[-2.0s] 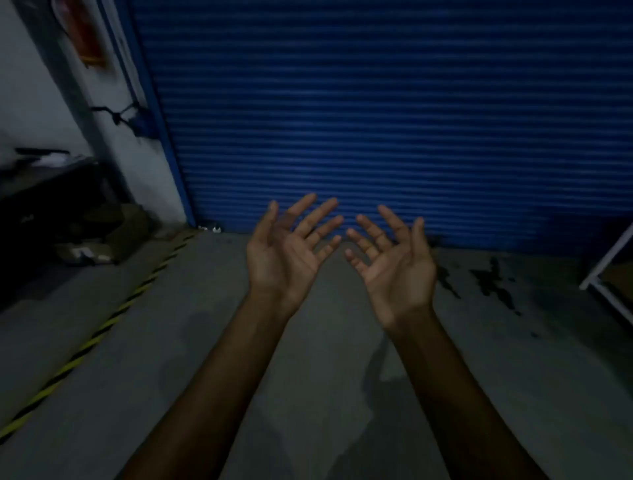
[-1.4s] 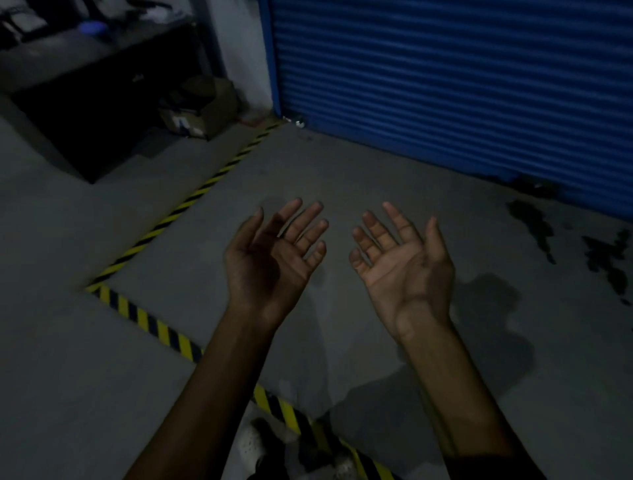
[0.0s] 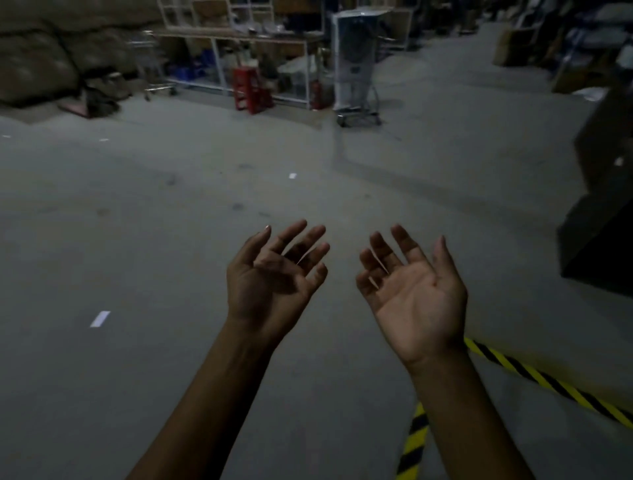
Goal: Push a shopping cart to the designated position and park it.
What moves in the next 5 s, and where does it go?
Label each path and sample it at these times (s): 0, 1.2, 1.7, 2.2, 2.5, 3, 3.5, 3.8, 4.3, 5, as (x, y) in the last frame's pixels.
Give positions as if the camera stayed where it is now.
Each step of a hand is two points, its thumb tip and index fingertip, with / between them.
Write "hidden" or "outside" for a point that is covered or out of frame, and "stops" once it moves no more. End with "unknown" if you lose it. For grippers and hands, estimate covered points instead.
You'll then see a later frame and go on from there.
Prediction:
left hand: (273, 227)/(309, 222) (47, 156)/(35, 155) (89, 179)/(80, 186) (46, 168)/(46, 183) outside outside outside outside outside outside
right hand: (433, 235)/(389, 227) (149, 214)/(151, 212) (86, 141)/(85, 144) (20, 114)/(17, 116) (8, 136)/(14, 142) outside outside outside outside outside

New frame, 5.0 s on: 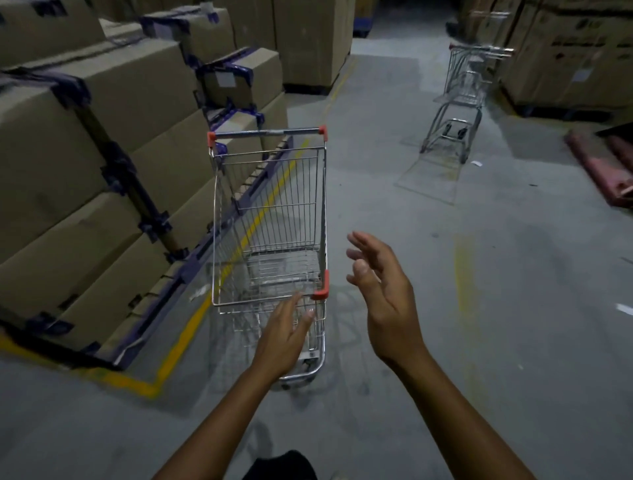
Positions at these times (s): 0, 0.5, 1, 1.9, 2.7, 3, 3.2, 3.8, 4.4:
metal shopping cart with red corners: (272, 242) (269, 249) (268, 257) (260, 250) (320, 232) (342, 235) (350, 237) (358, 228) (367, 216)
left hand: (312, 307)/(304, 291) (331, 248)/(317, 237) (331, 262)/(329, 246) (303, 264)/(308, 246) (296, 234)/(306, 222) (347, 226)/(346, 227) (354, 227)/(355, 228) (350, 206)/(353, 208) (415, 220)/(418, 216)
right hand: (358, 262)/(357, 232) (333, 214)/(330, 199) (349, 241)/(323, 228) (323, 241)/(309, 231) (330, 232)/(313, 223) (372, 229)/(360, 226) (396, 222)/(393, 223) (483, 220)/(491, 236) (407, 232)/(417, 243)

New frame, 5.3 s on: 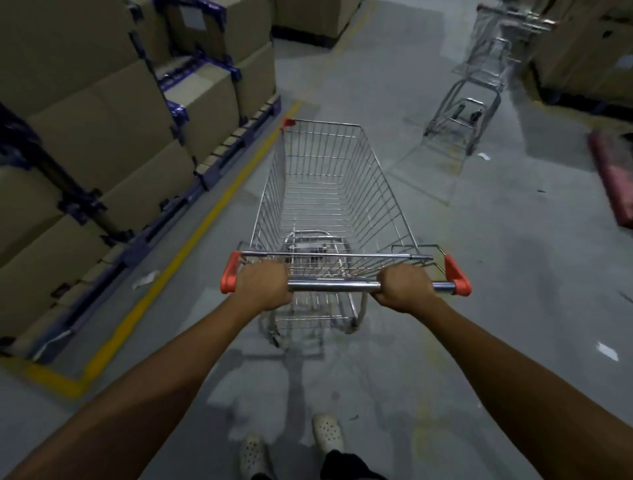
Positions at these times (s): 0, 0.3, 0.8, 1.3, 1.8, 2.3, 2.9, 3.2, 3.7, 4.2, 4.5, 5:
metal shopping cart with red corners: (321, 213) (323, 216) (292, 261) (231, 405) outside outside hidden hidden hidden hidden hidden hidden
left hand: (288, 289)/(279, 285) (281, 288)/(271, 286) (254, 362)/(239, 363) outside outside outside outside unknown
right hand: (368, 289)/(385, 286) (362, 287)/(378, 281) (333, 341)/(344, 327) outside/(338, 450) outside outside outside outside unknown

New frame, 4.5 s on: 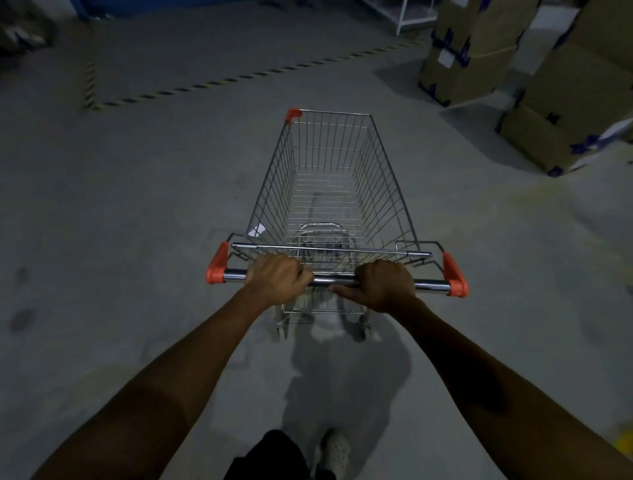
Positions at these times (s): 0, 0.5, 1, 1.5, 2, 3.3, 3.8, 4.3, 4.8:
metal shopping cart with red corners: (324, 203) (301, 148) (295, 108) (307, 73) (323, 49) (358, 4) outside outside outside
left hand: (308, 269)/(293, 279) (283, 167)/(268, 180) (277, 105)/(264, 117) (297, 56)/(289, 65) (313, 23)/(304, 37) outside outside outside outside
right hand: (332, 289)/(367, 286) (297, 170)/(326, 179) (290, 111)/(313, 117) (309, 60)/(328, 67) (323, 29)/(340, 38) outside outside outside outside

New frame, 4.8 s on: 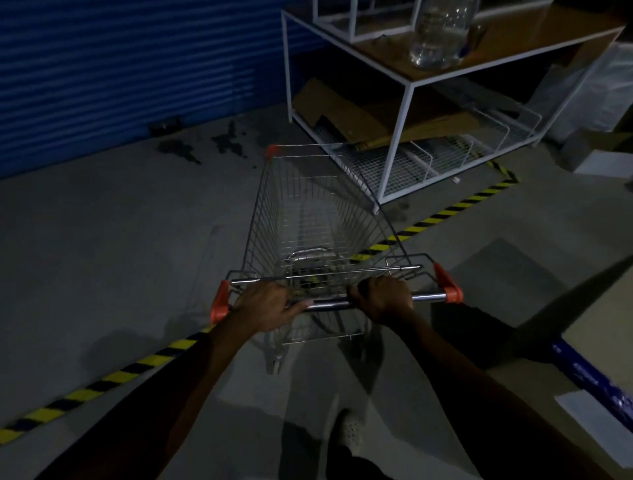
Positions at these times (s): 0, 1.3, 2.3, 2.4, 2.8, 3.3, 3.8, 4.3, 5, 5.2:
metal shopping cart with red corners: (315, 233) (327, 140) (317, 136) (317, 136) (317, 136) hidden hidden hidden hidden hidden
left hand: (313, 301)/(288, 303) (343, 127)/(334, 141) (334, 94)/(323, 99) (322, 96)/(309, 101) (256, 134)/(231, 148) (202, 355)/(175, 406) outside unknown
right hand: (347, 289)/(361, 289) (368, 120)/(378, 135) (354, 105)/(353, 106) (339, 104)/(336, 103) (282, 159)/(267, 157) (194, 311)/(155, 331) outside outside unknown

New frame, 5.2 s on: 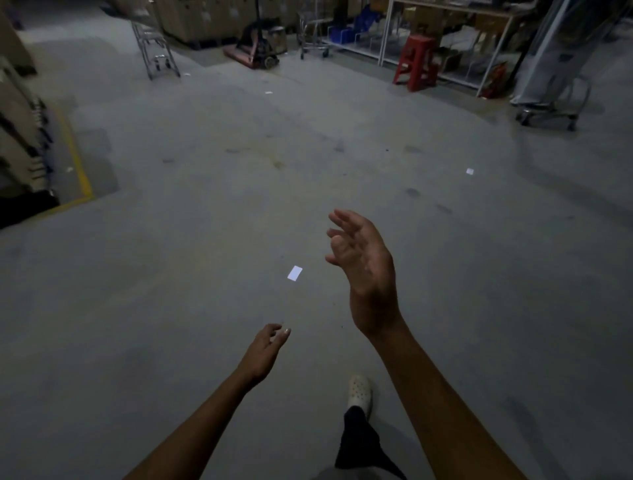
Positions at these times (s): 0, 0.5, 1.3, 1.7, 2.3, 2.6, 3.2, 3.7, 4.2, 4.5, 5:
left hand: (288, 330)/(284, 327) (335, 143)/(324, 136) (278, 120)/(268, 122) (277, 97)/(268, 107) (256, 21)/(250, 21) (244, 23)/(238, 26) (239, 51)/(233, 55) outside outside (191, 15)/(188, 19) outside
right hand: (340, 238)/(339, 209) (346, 180)/(349, 178) (277, 63)/(278, 66) (279, 38)/(278, 39) (275, 76)/(276, 81) (258, 56)/(259, 60) outside (233, 26)/(233, 27) (207, 22)/(208, 23) outside outside

